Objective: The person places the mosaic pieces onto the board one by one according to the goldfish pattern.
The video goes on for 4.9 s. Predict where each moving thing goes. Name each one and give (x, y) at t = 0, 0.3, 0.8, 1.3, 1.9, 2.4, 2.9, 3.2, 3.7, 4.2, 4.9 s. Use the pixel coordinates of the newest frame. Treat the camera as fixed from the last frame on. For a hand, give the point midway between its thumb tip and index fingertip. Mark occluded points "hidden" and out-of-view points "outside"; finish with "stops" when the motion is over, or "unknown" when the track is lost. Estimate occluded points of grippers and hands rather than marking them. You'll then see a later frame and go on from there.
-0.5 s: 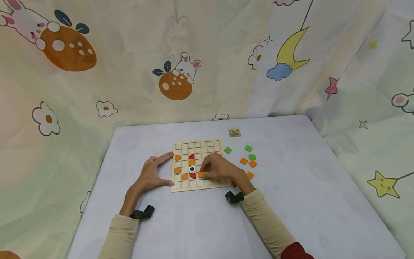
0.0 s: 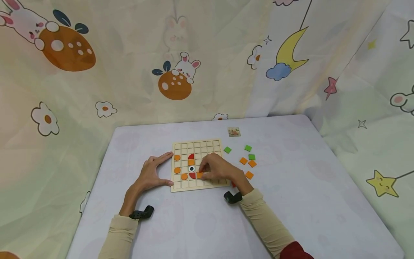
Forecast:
orange square tile: (243, 161) (243, 161) (243, 161) (243, 161) (243, 161) (243, 161) (244, 161) (244, 161) (242, 161) (239, 160) (235, 161)
right hand: (201, 177) (200, 178) (201, 176) (212, 169) (231, 163) (241, 162) (247, 164) (247, 164) (245, 162) (243, 161) (238, 162)

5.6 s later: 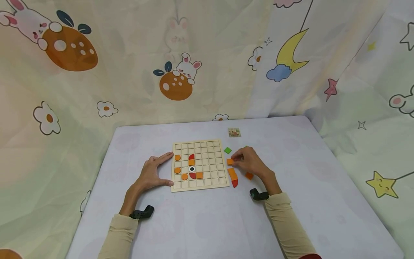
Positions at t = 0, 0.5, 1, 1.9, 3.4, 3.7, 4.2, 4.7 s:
orange square tile: (230, 162) (226, 163) (219, 164) (213, 165) (201, 168) stops
right hand: (233, 163) (229, 164) (222, 165) (215, 167) (204, 169) stops

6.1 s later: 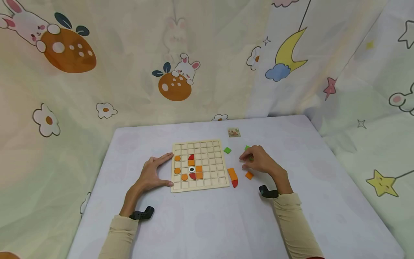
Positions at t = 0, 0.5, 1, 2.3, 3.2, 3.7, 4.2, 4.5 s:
orange square tile: (252, 164) (252, 164) (253, 165) (252, 165) (247, 164) (243, 164) (238, 163) (235, 163)
right hand: (243, 164) (253, 166) (255, 167) (255, 168) (250, 166) (245, 166) (240, 164) (237, 164)

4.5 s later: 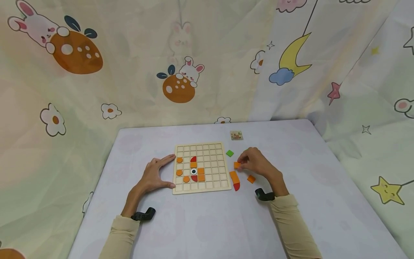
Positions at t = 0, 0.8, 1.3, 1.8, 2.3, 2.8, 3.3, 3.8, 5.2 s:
orange square tile: (237, 165) (229, 166) (224, 166) (218, 166) (212, 165) (207, 165) (204, 165) (202, 164) (200, 164)
right hand: (240, 167) (230, 168) (226, 168) (220, 168) (213, 167) (209, 166) (205, 166) stops

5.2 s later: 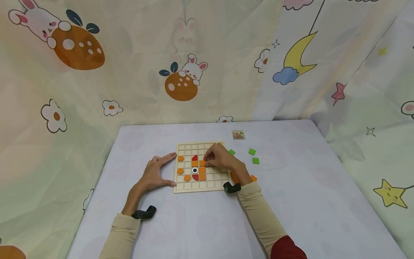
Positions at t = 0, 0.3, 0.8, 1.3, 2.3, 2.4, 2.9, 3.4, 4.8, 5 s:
orange square tile: (254, 178) (254, 178) (254, 178) (254, 178) (254, 178) (254, 178) (254, 178) (254, 179) (248, 174) (245, 173)
right hand: (205, 164) (204, 164) (206, 163) (217, 164) (237, 167) (238, 167) (245, 172) (252, 178) (251, 176) (248, 175)

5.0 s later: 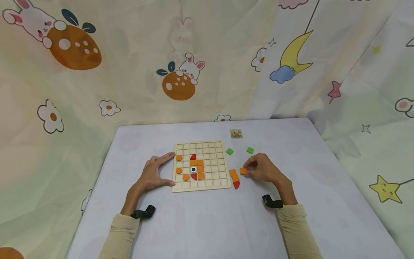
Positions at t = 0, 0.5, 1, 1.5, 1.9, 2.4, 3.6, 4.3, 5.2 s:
orange square tile: (243, 171) (241, 171) (238, 170) (234, 170) (230, 171) (228, 172) (220, 173) (215, 175) (211, 175)
right hand: (246, 173) (244, 173) (240, 172) (236, 172) (232, 173) (229, 174) (221, 175) (216, 177) (212, 178)

